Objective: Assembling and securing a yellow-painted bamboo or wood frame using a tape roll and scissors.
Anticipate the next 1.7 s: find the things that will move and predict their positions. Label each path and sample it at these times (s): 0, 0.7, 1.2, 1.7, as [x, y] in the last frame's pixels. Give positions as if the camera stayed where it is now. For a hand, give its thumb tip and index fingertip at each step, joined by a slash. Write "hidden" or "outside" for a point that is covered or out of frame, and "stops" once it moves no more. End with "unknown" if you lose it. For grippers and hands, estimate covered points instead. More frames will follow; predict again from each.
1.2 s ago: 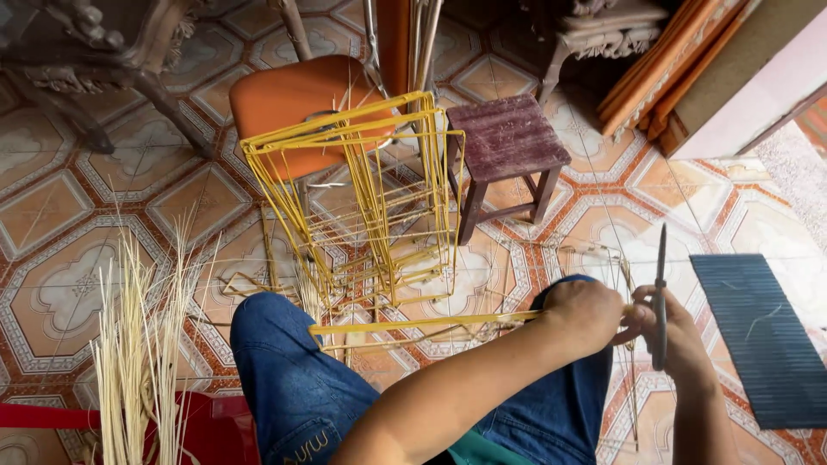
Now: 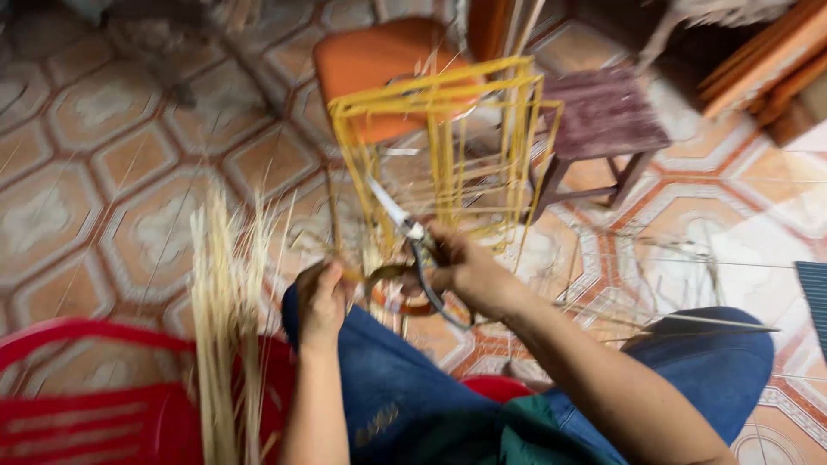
black-handled scissors: [419, 248] [657, 283] outside outside
roll of yellow tape: [399, 289] [616, 304] outside outside
left hand: [331, 270]/[345, 287] [332, 281]/[342, 282] [308, 277]/[320, 285] [306, 283]/[319, 287]
right hand: [416, 288]/[409, 256] [631, 313]/[618, 272] [825, 344]/outside outside

